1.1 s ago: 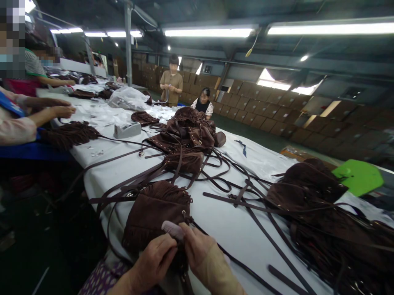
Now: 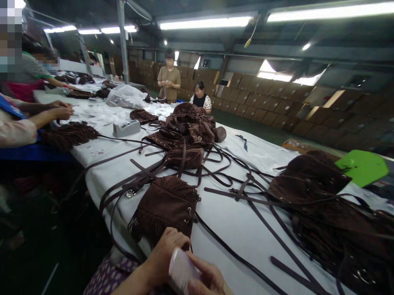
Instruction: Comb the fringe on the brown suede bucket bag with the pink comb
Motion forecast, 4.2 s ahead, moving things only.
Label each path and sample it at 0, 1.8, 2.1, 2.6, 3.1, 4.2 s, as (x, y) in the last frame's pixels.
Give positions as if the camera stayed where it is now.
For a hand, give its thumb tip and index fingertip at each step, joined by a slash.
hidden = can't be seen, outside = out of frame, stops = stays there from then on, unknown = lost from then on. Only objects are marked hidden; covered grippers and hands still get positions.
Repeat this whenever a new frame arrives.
brown suede fringed bucket bag: (166, 211) (162, 216) (157, 215) (157, 216) (167, 207) (165, 210)
pink comb: (183, 272) hidden hidden (172, 225) hidden (165, 218)
left hand: (182, 253)/(188, 246) (163, 236)/(163, 237) (163, 221)/(162, 227) (175, 241)/(176, 216) (176, 227)/(179, 225) (150, 232)/(147, 246)

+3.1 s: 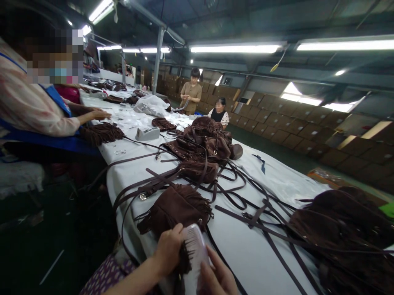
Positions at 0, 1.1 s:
left hand: (185, 240)/(188, 239) (160, 239)/(154, 252)

